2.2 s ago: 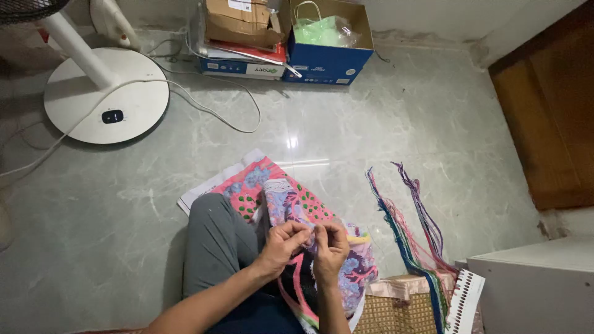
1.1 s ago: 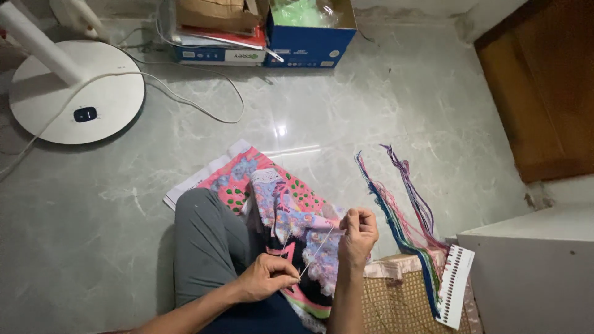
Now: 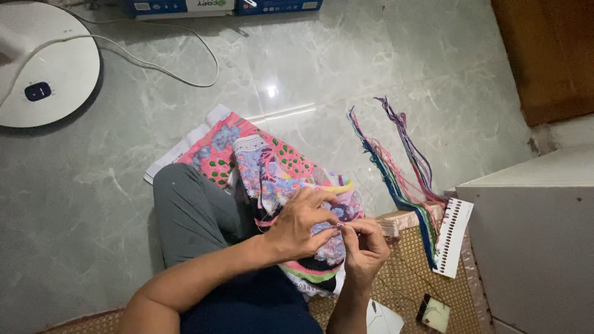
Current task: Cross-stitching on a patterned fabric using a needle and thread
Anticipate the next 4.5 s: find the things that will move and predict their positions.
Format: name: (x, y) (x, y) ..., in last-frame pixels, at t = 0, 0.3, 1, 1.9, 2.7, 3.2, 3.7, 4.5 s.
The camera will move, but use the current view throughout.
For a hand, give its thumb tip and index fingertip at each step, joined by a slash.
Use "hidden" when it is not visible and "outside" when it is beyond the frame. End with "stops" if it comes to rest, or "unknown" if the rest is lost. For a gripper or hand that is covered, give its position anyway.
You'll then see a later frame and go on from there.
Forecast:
colorful patterned cross-stitch fabric: (265, 181) (265, 181) (265, 181) (265, 181) (265, 181) (282, 188) stops
needle with pale thread: (341, 225) (342, 224) (338, 222) (393, 276) hidden hidden (460, 321) (310, 238)
left hand: (333, 230)/(334, 225) (334, 229)/(335, 229) (305, 233)/(302, 233) (279, 254)/(283, 255) (290, 212)/(299, 201) (270, 205)/(280, 199) (301, 241)/(308, 234) (294, 244)/(300, 234)
right hand: (344, 228)/(348, 227) (347, 225)/(351, 225) (352, 218)/(352, 219) (435, 274)/(429, 268) unknown

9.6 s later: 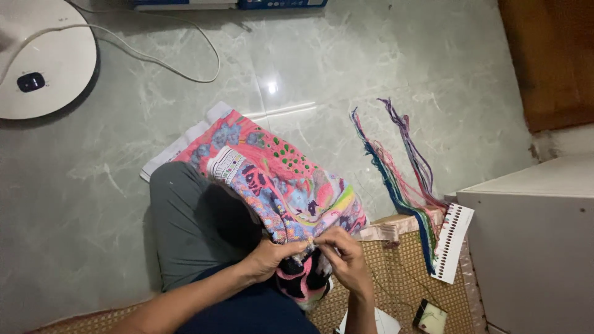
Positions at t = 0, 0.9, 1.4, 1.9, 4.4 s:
left hand: (301, 248)/(307, 235) (304, 250)/(309, 237) (304, 253)/(311, 242) (305, 255)/(310, 247) (297, 237)/(304, 233)
right hand: (320, 248)/(316, 243) (306, 249)/(306, 237) (311, 247)/(314, 237) (308, 250)/(310, 249) (316, 246)/(320, 233)

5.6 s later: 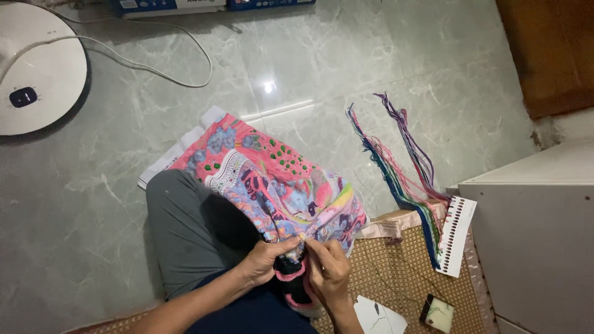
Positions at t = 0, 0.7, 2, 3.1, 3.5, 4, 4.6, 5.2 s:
needle with pale thread: (304, 239) (305, 238) (304, 243) (313, 248) (313, 247) (318, 247) (337, 277) (358, 288)
left hand: (295, 244)/(301, 236) (295, 244)/(300, 235) (293, 244)/(299, 240) (301, 249)/(308, 241) (303, 250)/(309, 235) (306, 257)/(310, 242) (298, 250)/(302, 240) (295, 241)/(302, 234)
right hand: (309, 251)/(307, 238) (310, 253)/(306, 239) (307, 249)/(305, 246) (317, 255)/(314, 256) (318, 254)/(317, 254) (318, 252)/(320, 240) (359, 280)/(348, 286) outside

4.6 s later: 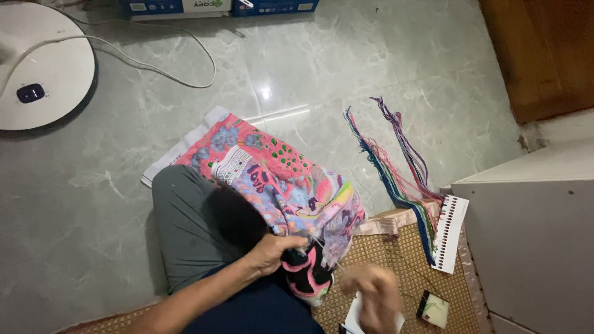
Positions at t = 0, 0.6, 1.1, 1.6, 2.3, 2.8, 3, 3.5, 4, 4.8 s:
needle with pale thread: (340, 269) (358, 285) (369, 266) (312, 237) stops
right hand: (361, 271)/(350, 277) outside (379, 274)/(382, 267) (316, 247)/(315, 236) (316, 249)/(315, 235) (317, 245)/(314, 240) (315, 245)/(312, 240) (316, 245)/(312, 239) (316, 244)/(314, 242) (313, 245)/(311, 228)

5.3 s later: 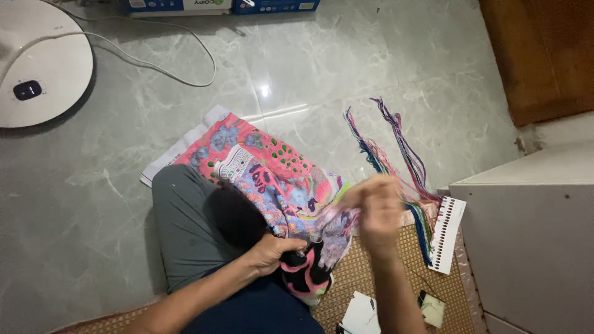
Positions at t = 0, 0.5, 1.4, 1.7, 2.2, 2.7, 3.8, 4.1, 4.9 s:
needle with pale thread: (342, 202) (545, 211) (309, 236) (308, 234) (310, 236) (309, 238) (324, 238) (309, 239) (340, 281)
left hand: (301, 246)/(305, 242) (300, 245)/(305, 241) (297, 239)/(302, 230) (297, 239)/(302, 229) (297, 240)/(302, 227) (299, 241)/(306, 231) (306, 250)/(310, 232) (307, 249)/(310, 233) (299, 234)/(304, 226)
right hand: (369, 188)/(363, 188) (585, 215)/(577, 206) (311, 246)/(311, 235) (312, 245)/(312, 235) (315, 244)/(313, 238) (313, 244)/(310, 242) (323, 243)/(326, 238) (309, 241)/(310, 236) outside/(374, 332)

